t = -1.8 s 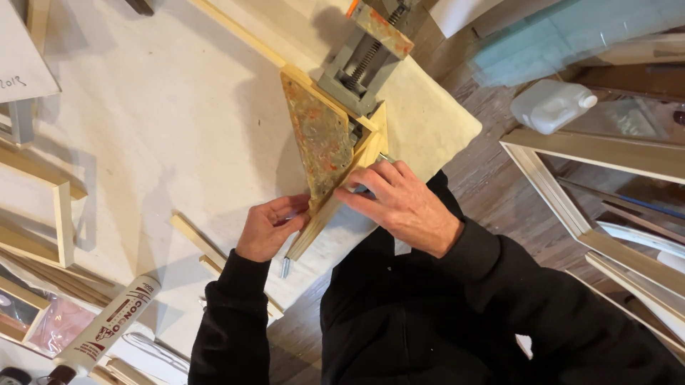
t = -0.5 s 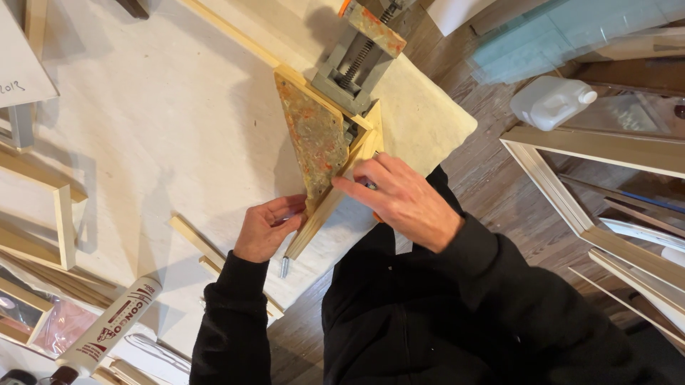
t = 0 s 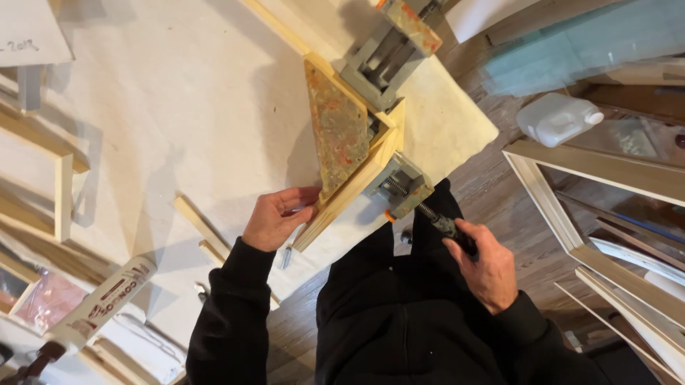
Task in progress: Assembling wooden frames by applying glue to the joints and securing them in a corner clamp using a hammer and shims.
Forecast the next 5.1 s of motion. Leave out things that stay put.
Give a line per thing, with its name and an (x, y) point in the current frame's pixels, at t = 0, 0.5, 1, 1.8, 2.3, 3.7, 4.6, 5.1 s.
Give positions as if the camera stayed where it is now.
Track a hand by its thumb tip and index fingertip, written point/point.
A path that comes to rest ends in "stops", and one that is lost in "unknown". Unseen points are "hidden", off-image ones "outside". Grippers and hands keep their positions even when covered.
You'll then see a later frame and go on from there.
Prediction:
metal corner clamp with triangular plate: (353, 126) (355, 123) (355, 122) (364, 116) (387, 132) (349, 113) stops
short wooden frame piece: (345, 192) (346, 190) (345, 188) (347, 184) (327, 194) stops
small gray strip of nails: (287, 258) (287, 258) (287, 258) (287, 258) (287, 258) (302, 233) (326, 297) (341, 297)
left hand: (311, 211)/(318, 190) (312, 209)/(319, 190) (312, 202)/(318, 182) (312, 194)/(320, 179) (444, 250)/(438, 235) (304, 250)/(282, 248) (317, 321)/(319, 311) (328, 316)/(329, 311)
right hand: (445, 244)/(460, 223) (463, 224)/(450, 234) (454, 228)/(447, 219) (432, 217)/(443, 219) (480, 43)/outside (529, 5)/outside (321, 318)/(303, 318) (331, 318)/(314, 318)

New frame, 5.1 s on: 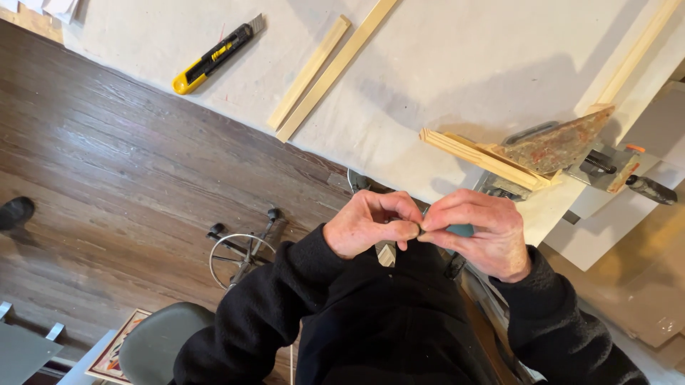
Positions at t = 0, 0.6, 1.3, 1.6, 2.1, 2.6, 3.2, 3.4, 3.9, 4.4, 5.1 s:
small gray strip of nails: (415, 228) (388, 182) (362, 138) stops
hammer with wooden handle: hidden hidden hidden hidden hidden hidden (594, 237) (580, 242) (568, 234) (565, 232) (566, 227)
tiny metal nail: (422, 228) (474, 219) (566, 182) (561, 177) hidden hidden hidden hidden hidden hidden hidden
left hand: (410, 229)/(416, 227) (368, 156)/(369, 145) (545, 195)/(557, 187) (550, 189)/(558, 180) (554, 186)/(561, 179) (555, 183)/(559, 180) (547, 190)/(549, 188) stops
right hand: (426, 236)/(432, 222) (486, 222)/(476, 223) (575, 189)/(573, 180) (569, 185)/(570, 176) (645, 138)/(653, 128) unknown

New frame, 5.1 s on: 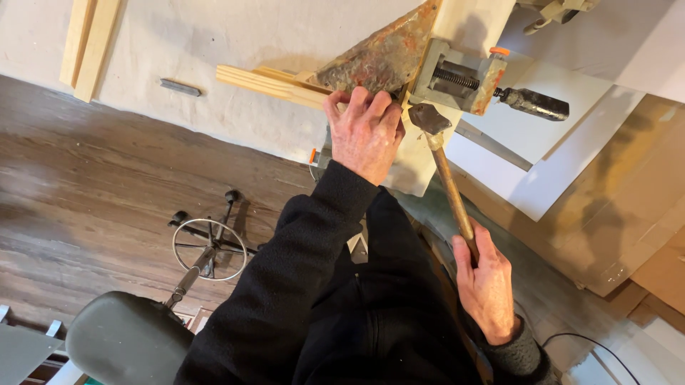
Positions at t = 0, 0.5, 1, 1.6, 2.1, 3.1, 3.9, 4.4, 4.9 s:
metal corner clamp with triangular plate: (390, 64) (390, 64) (390, 64) (390, 64) (390, 64) (390, 64) (390, 64) (390, 64) (395, 82)
short wooden frame piece: (300, 93) (300, 93) (300, 93) (300, 93) (300, 93) (300, 93) (300, 93) (300, 93) (311, 104)
hammer with wooden handle: (442, 163) (440, 162) (435, 160) (456, 160) (460, 165) (497, 160) outside hidden hidden
left hand: (395, 121)/(393, 118) (396, 122)/(393, 117) (397, 123)/(394, 115) (395, 120)/(392, 116) (393, 118)/(394, 106) (386, 132)/(394, 45) (370, 170)/(326, 132) (351, 188)/(317, 166) (379, 174)/(320, 125)
right hand: (457, 238)/(466, 216) (457, 238)/(466, 216) (455, 237)/(463, 216) (470, 239)/(478, 217) (470, 239)/(474, 218) (483, 233)/(480, 224) (611, 80)/(632, 51) unknown

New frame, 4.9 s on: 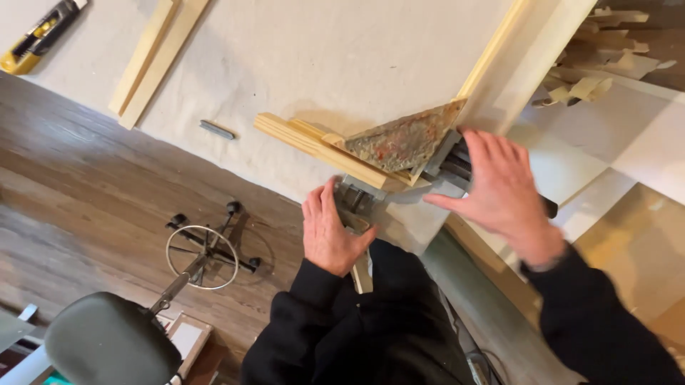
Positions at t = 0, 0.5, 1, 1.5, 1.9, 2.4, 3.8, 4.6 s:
metal corner clamp with triangular plate: (405, 148) (428, 171) (384, 191) (388, 196) (386, 192) (394, 193) (392, 154) (386, 151)
short wooden frame piece: (325, 153) (322, 177) (273, 202) (294, 205) (293, 198) (303, 191) (313, 156) (302, 158)
long wooden frame piece: (479, 71) (532, 81) (468, 100) (462, 113) (460, 112) (484, 106) (466, 87) (450, 84)
left hand: (376, 225)/(330, 173) (348, 240)/(321, 183) (316, 196)/(329, 208) (312, 204)/(323, 212) (312, 204)/(324, 211) (311, 204)/(325, 208) (280, 248)/(290, 234) (381, 231)/(394, 221)
right hand: (430, 200)/(469, 127) (454, 197)/(500, 150) (426, 203)/(458, 156) (422, 214)/(449, 165) (420, 216)/(443, 164) (436, 225)/(470, 170) (420, 177)/(448, 136) (439, 185)/(456, 148)

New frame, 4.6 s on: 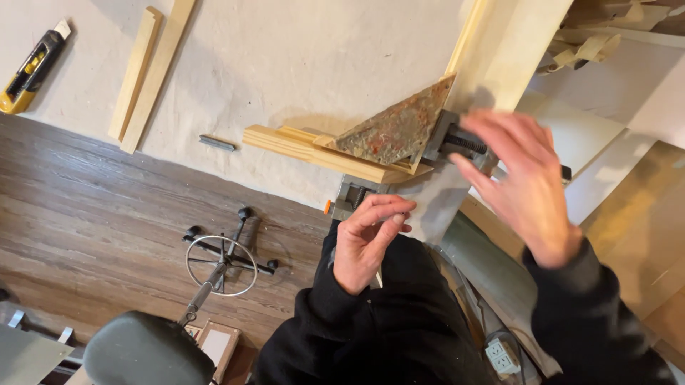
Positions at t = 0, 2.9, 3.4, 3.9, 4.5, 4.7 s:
hammer with wooden handle: hidden hidden (514, 209) (468, 226) (451, 212) (441, 209)
left hand: (400, 217)/(412, 205) (401, 174)/(399, 170) stops

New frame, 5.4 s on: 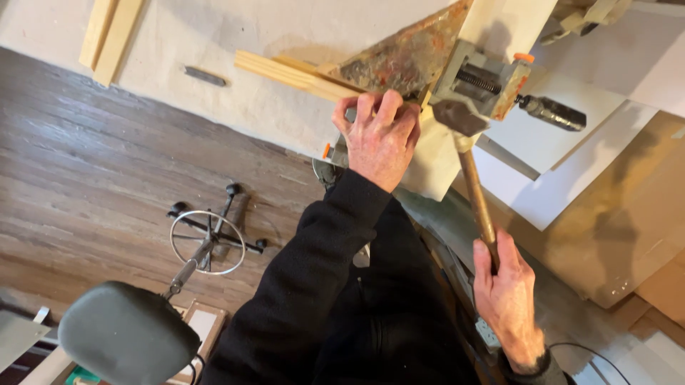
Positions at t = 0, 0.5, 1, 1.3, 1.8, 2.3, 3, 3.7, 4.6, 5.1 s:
hammer with wooden handle: (468, 163) (467, 159) (516, 183) (534, 195) (457, 148) (504, 152) (510, 157) (514, 182) outside outside
left hand: (415, 123)/(413, 113) (413, 119)/(413, 112) (410, 123)/(410, 80) (418, 117)/(422, 50) (408, 120)/(423, 32) (410, 117)/(423, 30) (411, 117)/(426, 27) (410, 115)/(424, 26) (425, 121)/(441, 18) (383, 208)/(341, 181)
right hand: (476, 242)/(487, 222) (476, 242)/(487, 221) (504, 280)/(509, 264) (496, 295)/(504, 271) (467, 238)/(480, 217) (476, 244)/(490, 222) (475, 241)/(486, 221) (471, 242)/(483, 224) outside outside

